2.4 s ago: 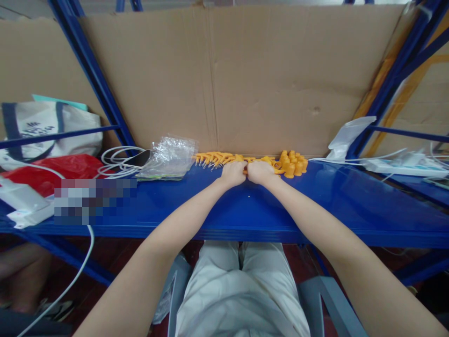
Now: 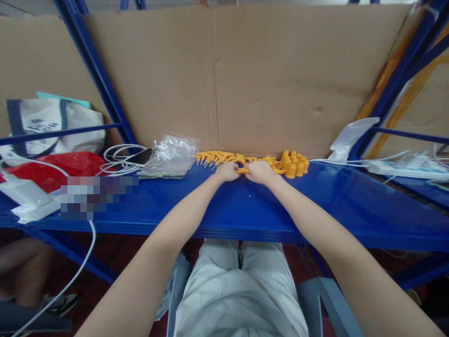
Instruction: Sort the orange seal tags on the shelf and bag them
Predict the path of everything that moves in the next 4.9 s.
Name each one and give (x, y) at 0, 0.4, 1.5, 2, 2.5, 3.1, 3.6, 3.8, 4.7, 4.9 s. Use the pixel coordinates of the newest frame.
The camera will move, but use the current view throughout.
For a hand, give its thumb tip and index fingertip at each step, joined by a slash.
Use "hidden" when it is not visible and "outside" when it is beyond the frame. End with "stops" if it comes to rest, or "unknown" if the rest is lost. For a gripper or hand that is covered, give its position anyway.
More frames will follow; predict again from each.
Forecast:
orange T-handle with metal tip: (241, 170) (239, 169) (241, 170) (241, 170) (240, 170) (241, 170) (243, 170) (246, 168) (252, 150) (238, 153)
left hand: (240, 175)/(239, 177) (235, 172)/(234, 174) (237, 175)/(237, 176) (238, 175)/(236, 176) (238, 175)/(237, 176) (239, 172)/(241, 172) (241, 174)/(247, 168) (243, 172)/(252, 157) (251, 161)/(250, 166) (238, 158)/(238, 163)

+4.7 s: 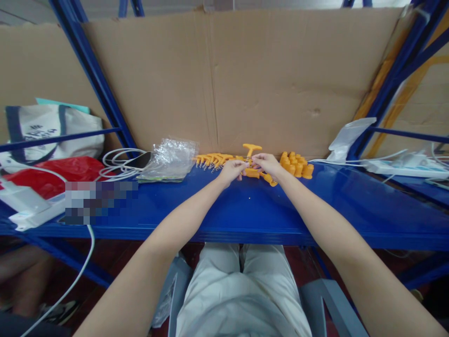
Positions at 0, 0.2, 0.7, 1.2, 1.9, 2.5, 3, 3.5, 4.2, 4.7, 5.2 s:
orange T-handle with metal tip: (250, 152) (237, 155) (222, 156) stops
orange T-handle with metal tip: hidden hidden (234, 165) (234, 165) (235, 164) (242, 166) (244, 167) (242, 170) (244, 167) (240, 171) (244, 168)
left hand: (250, 163)/(249, 168) (237, 160)/(238, 165) (224, 159)/(225, 163) (228, 160)/(225, 153) (240, 167)/(236, 164) (246, 167)/(244, 167) (245, 167)/(245, 167) (245, 167)/(243, 173) (245, 167)/(244, 168) stops
right hand: (252, 160)/(249, 160) (253, 169)/(250, 168) (250, 179)/(250, 174) (252, 168)/(249, 164) (249, 169)/(247, 163) (249, 169)/(246, 164) (250, 168)/(247, 165) (251, 165)/(247, 166) (252, 166)/(248, 167) (251, 164)/(247, 168) (249, 170)/(246, 169)

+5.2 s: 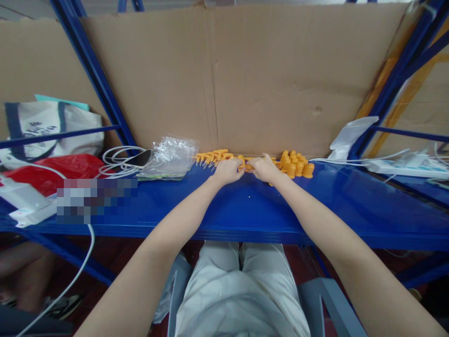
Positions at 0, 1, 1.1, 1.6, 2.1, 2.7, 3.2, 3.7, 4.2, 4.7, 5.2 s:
orange T-handle with metal tip: (244, 167) (239, 171) (238, 171) (238, 170) (235, 170) (235, 172) (235, 172) (235, 172) (235, 172) (244, 170) (248, 167)
orange plastic cap: (250, 167) hidden hidden hidden hidden hidden (302, 176) stops
left hand: (243, 169)/(241, 169) (246, 166)/(241, 173) (244, 164)/(241, 173) (242, 163)/(242, 172) (240, 163)/(238, 172) (246, 171)/(238, 171) (245, 173)/(239, 173) (246, 173)/(240, 174) (245, 173)/(241, 174) (247, 175)/(243, 177) (245, 169)/(252, 158)
right hand: (249, 169)/(247, 168) (250, 163)/(245, 164) (249, 161)/(244, 161) (252, 160)/(247, 159) (267, 155)/(260, 153) (302, 152)/(311, 151) (294, 171)/(301, 169) (298, 172)/(300, 171) (299, 166)/(303, 161) (265, 163)/(263, 167) (256, 171)/(256, 174)

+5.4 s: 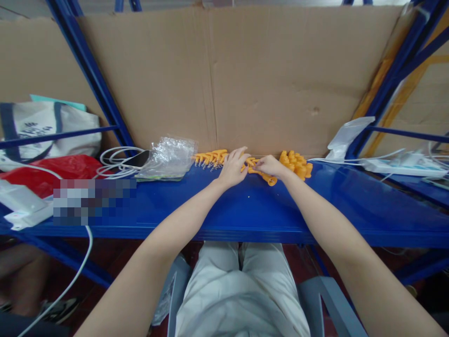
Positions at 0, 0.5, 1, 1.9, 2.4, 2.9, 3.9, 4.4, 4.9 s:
orange T-handle with metal tip: (247, 168) (243, 149) (237, 151) (223, 154) stops
left hand: (246, 166)/(251, 157) (250, 171)/(250, 173) (247, 166)/(247, 169) (223, 161)/(222, 162) (223, 165)/(223, 162) (232, 172)/(235, 172) (236, 172)/(240, 170) (241, 176)/(248, 172) (233, 163)/(238, 161)
right hand: (252, 169)/(256, 171) (242, 161)/(252, 164) (243, 163)/(247, 164) (246, 169)/(244, 171) (244, 175)/(241, 170) (246, 175)/(243, 168) (249, 178)/(243, 171) (252, 175)/(242, 170) (251, 176)/(257, 183)

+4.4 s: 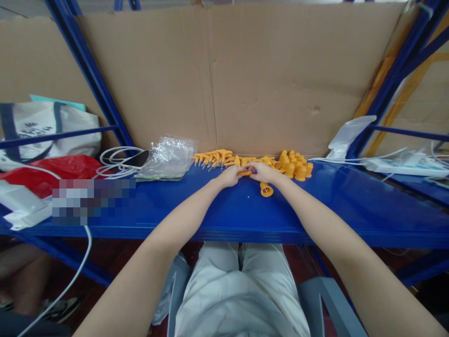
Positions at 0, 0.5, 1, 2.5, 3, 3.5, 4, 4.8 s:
orange T-handle tool with bell cap: (264, 185) (265, 186) (251, 177) stops
left hand: (240, 176)/(248, 172) (233, 163)/(237, 161) (234, 165)/(239, 164) (238, 164)/(241, 164) (237, 165)/(239, 167) (239, 166)/(240, 167) (243, 169)/(244, 171) (245, 168)/(246, 168)
right hand: (252, 175)/(242, 170) (251, 176)/(257, 183) (252, 170)/(254, 179) (248, 155)/(252, 158) (251, 168)/(250, 160) (254, 164)/(248, 159) (249, 168)/(244, 166) (253, 165)/(247, 161)

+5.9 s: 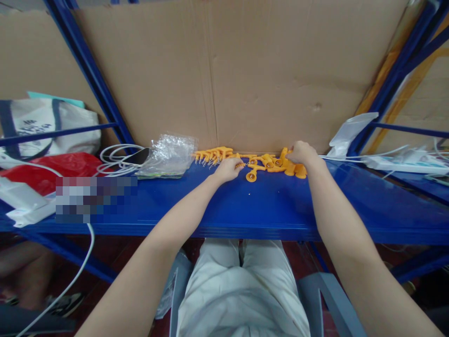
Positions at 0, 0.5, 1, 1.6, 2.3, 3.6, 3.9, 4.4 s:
orange T-handle with metal tip: (239, 166) (240, 162) (239, 160) (226, 150) stops
orange plastic cap: (290, 150) (287, 175) (286, 175) (288, 168) (288, 168) hidden hidden hidden
orange T-handle tool with bell cap: (253, 172) (253, 172) (253, 172) (251, 173) (249, 175) (252, 158) (250, 162) (248, 166)
left hand: (241, 166)/(243, 167) (238, 165)/(242, 164) (241, 162)/(244, 158) (231, 156)/(230, 151) (229, 167)/(232, 159) (244, 162)/(245, 146) (241, 162)/(245, 161) (245, 168)/(245, 169)
right hand: (289, 157)/(287, 154) (289, 170)/(286, 170) (283, 168)/(280, 163) (249, 168)/(249, 167) (245, 173)/(243, 180) (256, 161)/(254, 156) (247, 165)/(247, 161) (248, 166)/(247, 167)

